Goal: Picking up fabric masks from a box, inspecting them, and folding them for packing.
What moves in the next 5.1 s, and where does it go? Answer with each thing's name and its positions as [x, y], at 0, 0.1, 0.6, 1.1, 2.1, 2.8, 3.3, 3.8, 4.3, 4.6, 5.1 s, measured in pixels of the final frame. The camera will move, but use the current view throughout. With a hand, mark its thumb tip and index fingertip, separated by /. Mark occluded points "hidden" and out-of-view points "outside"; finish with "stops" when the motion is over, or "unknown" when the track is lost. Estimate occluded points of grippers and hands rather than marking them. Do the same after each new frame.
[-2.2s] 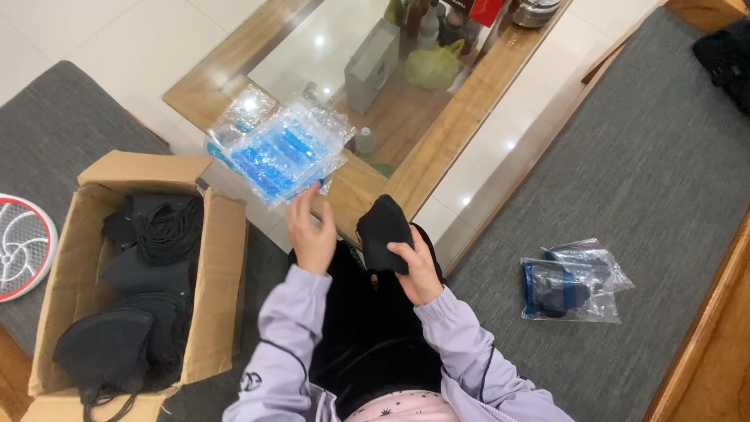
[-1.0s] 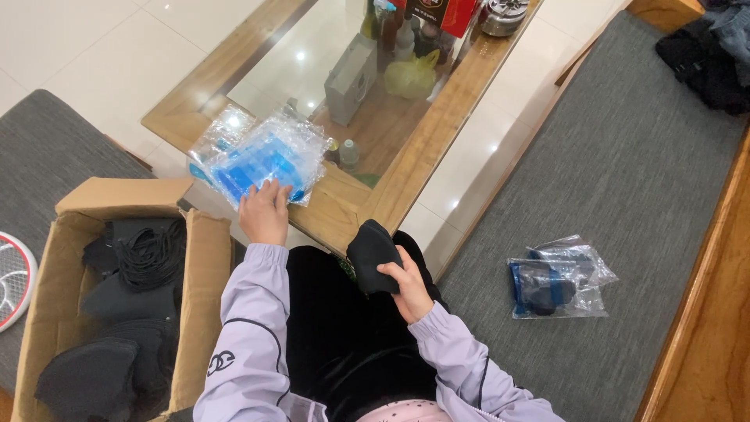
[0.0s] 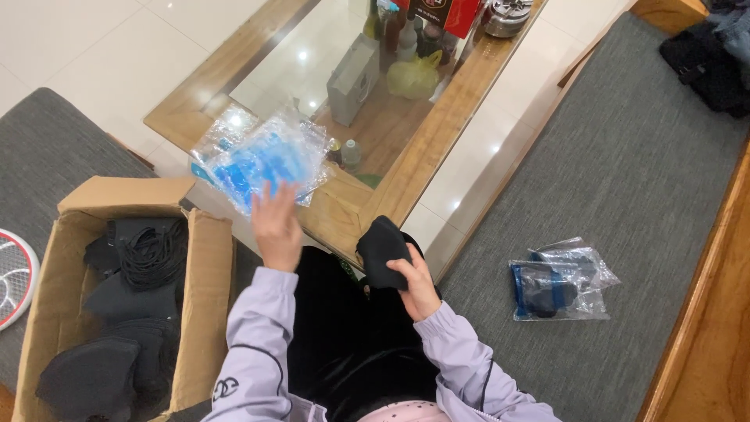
folded bundle of black masks: [383, 252] [395, 246] [417, 239] [400, 239] [397, 245] [397, 246] [387, 238] [374, 255] [376, 248] [373, 272] [366, 286]
clear plastic bag with blue print: [284, 164] [304, 181] [338, 222] [337, 223] [341, 221] [352, 218] [357, 223] [346, 246] [366, 249] [372, 272] [368, 283]
left hand: [286, 207]/[297, 182] [307, 226]/[324, 206] [336, 257]/[341, 231] [369, 240]/[366, 222] [361, 235]/[361, 226] [367, 250]/[382, 229] [387, 267]/[397, 248] [346, 255]/[339, 240] [375, 272]/[368, 254] [335, 272]/[334, 242] [350, 281]/[349, 271]
right hand: [384, 262]/[391, 247] [397, 256]/[402, 238] [419, 247]/[426, 233] [400, 246]/[406, 235] [398, 251]/[401, 243] [394, 249]/[397, 240] [390, 238]/[392, 233] [375, 256]/[380, 244] [372, 257]/[379, 235] [376, 284]/[378, 251] [366, 288]/[359, 265]

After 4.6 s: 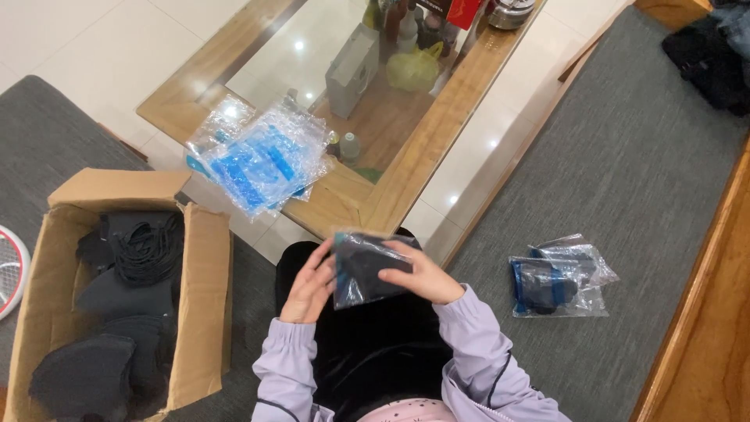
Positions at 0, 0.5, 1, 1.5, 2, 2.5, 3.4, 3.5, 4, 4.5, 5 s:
folded bundle of black masks: [370, 268] [364, 282] [329, 265] [367, 242] [366, 235] [375, 242] [515, 287] [524, 289] [541, 296] [533, 297] [533, 297]
clear plastic bag with blue print: [370, 268] [366, 280] [329, 265] [367, 241] [366, 233] [370, 242] [525, 287] [533, 289] [551, 296] stops
left hand: [332, 269]/[331, 238] [348, 277]/[346, 267] [307, 258]/[320, 248] [351, 268]/[308, 215] [362, 252]/[352, 221] [360, 248]/[349, 242] [335, 268]/[341, 260] [334, 268]/[340, 260] [333, 267]/[338, 256] [326, 265]/[322, 258] [141, 289]/[101, 277]
right hand: [373, 280]/[376, 247] [364, 284]/[357, 261] [363, 286]/[399, 229] [365, 268]/[375, 233] [366, 257]/[379, 215] [370, 260]/[376, 233] [521, 296]/[544, 296] [529, 298]/[551, 300] [543, 306]/[604, 315] [493, 256]/[536, 240] [352, 258]/[353, 229]

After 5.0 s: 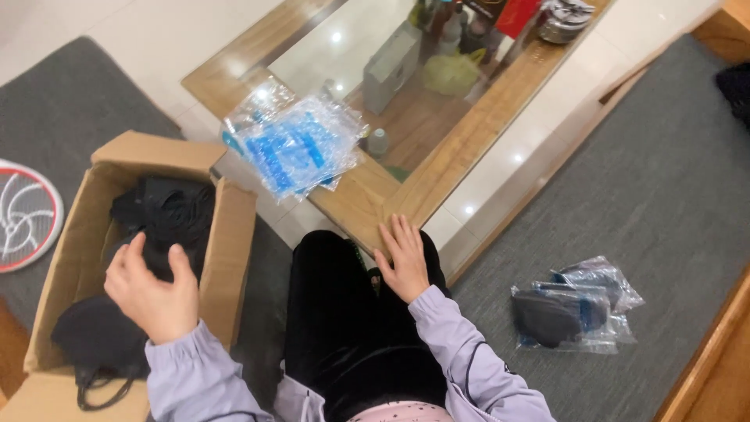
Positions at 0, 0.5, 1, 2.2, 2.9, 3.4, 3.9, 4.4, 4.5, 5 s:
stack of black masks: [173, 213] [173, 213] [177, 204] [128, 186] [390, 233] [387, 235] [393, 238] stops
left hand: [176, 253]/[143, 236] [114, 258]/[78, 243] [163, 193]/[131, 188] [120, 184]/[66, 169] [373, 246]/[368, 203] [367, 245]/[372, 220] [376, 246]/[383, 219] [377, 257]/[382, 216] stops
right hand: [376, 252]/[381, 223] [370, 253]/[375, 225] [371, 251]/[373, 224] [370, 251]/[373, 224] [405, 248]/[404, 216] [383, 254]/[390, 230] [379, 258]/[387, 225] [381, 261]/[391, 219] [383, 260]/[392, 220] [393, 260]/[393, 231]

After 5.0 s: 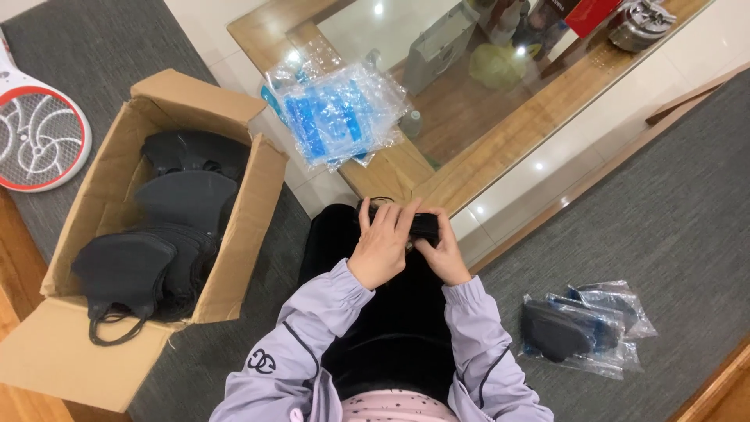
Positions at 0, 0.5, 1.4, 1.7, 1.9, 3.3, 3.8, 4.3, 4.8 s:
stack of black masks: [418, 225] [422, 216] [391, 228] [387, 230] [386, 232] [382, 242] [383, 242] [384, 237] [382, 236]
black fabric mask: hidden hidden hidden [408, 219] [405, 221] [430, 194] stops
left hand: [397, 239]/[418, 197] [420, 261]/[399, 242] [399, 237]/[387, 224] [400, 238]/[387, 224] [400, 243]/[386, 226] [389, 252]/[378, 237] [392, 252]/[378, 235] stops
right hand: [414, 244]/[419, 214] [435, 224]/[439, 211] [417, 234]/[437, 203] [416, 236]/[419, 228] [419, 229]/[419, 224] [442, 205]/[450, 193] [446, 205]/[449, 192] [431, 231]/[428, 214] [413, 242]/[420, 218]

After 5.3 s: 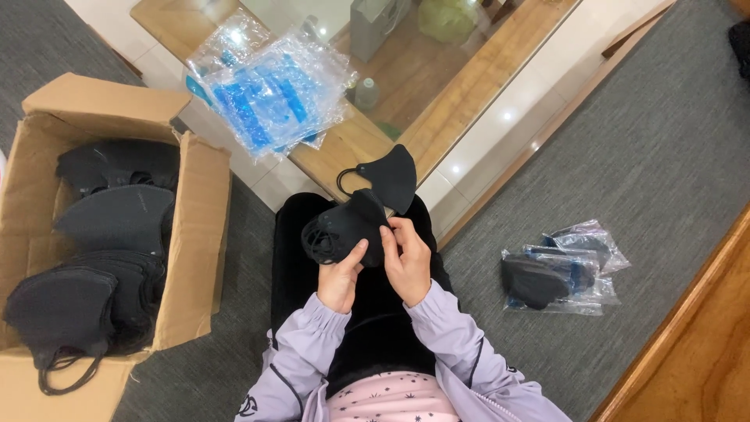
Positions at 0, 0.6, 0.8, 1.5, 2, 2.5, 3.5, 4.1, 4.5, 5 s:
stack of black masks: [345, 232] [335, 231] [328, 225] [335, 228] [340, 230] [343, 221] [339, 224] [330, 232] [323, 224] [331, 226]
black fabric mask: [366, 213] [388, 177] [390, 175] [387, 175] [385, 175] [390, 173] [390, 173] [390, 173] hidden hidden
black fabric mask: hidden hidden hidden hidden hidden hidden [364, 210] [353, 201] [390, 174] [388, 175]
left hand: [368, 243]/[349, 222] [355, 243]/[341, 230] [345, 243]/[334, 233] [353, 245]/[342, 231] [361, 244]/[346, 230] [363, 235]/[349, 222] [364, 240]/[353, 228] [353, 236]/[347, 231] [340, 239]/[329, 226] [349, 242]/[338, 231]
right hand: [385, 229]/[384, 226] [415, 180]/[416, 181] [411, 176]/[413, 177] [406, 181]/[413, 171] [406, 182]/[411, 171] [412, 195]/[403, 188] [371, 226]/[376, 219] [378, 215]/[376, 208] [406, 182]/[410, 176] [405, 186]/[414, 171]

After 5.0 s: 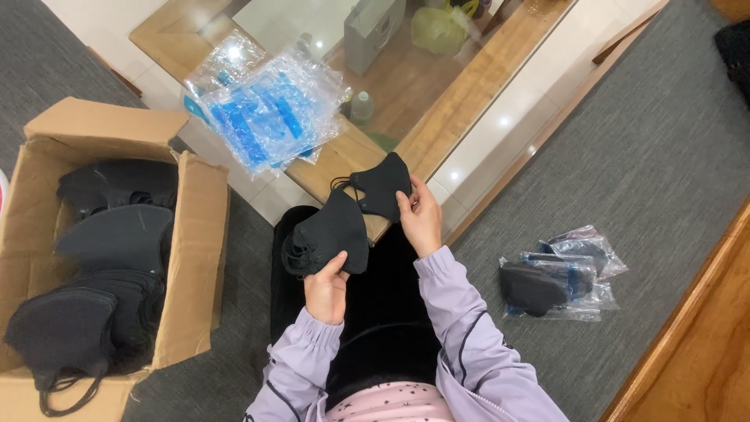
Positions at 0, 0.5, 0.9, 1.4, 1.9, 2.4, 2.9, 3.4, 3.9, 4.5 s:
stack of black masks: [328, 237] [334, 238] [339, 239] [337, 238] [343, 238] [331, 241] [331, 247] [320, 239] [326, 240] [343, 248]
black fabric mask: hidden hidden hidden hidden hidden [350, 223] [344, 216] [381, 185] stops
left hand: [346, 252]/[335, 241] [352, 252]/[341, 242] [356, 256]/[345, 243] [357, 255]/[344, 239] [362, 253]/[348, 236] [359, 248]/[347, 236] [357, 253]/[348, 243] [337, 251]/[321, 240] [346, 251]/[331, 239] [363, 263]/[348, 246]
right hand: [402, 195]/[410, 180] [394, 199]/[402, 182] [393, 199]/[402, 182] [397, 198]/[396, 185] [389, 208]/[379, 195] [365, 238]/[367, 227] [373, 232]/[367, 226] [401, 197]/[409, 186] [388, 201]/[394, 186] [385, 203]/[390, 187]

